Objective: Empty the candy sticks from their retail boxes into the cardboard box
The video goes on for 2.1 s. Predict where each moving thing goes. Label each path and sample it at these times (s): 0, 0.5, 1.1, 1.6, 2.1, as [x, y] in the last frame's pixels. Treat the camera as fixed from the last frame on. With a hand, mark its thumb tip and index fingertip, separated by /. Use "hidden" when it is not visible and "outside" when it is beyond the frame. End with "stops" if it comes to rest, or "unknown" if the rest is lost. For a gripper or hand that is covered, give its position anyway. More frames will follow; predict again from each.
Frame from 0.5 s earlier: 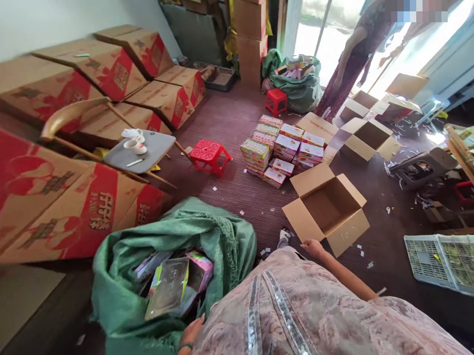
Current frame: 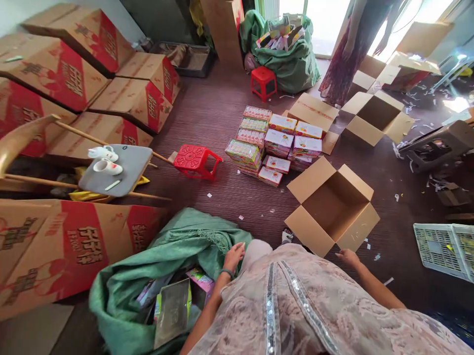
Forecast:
open empty brown cardboard box: [333, 206] [333, 206] [333, 206] [330, 207] [309, 207]
right hand: [337, 254]/[339, 261] [305, 229]/[302, 234] [296, 223]/[303, 217] [303, 215]/[309, 218] [271, 204]/[270, 205]

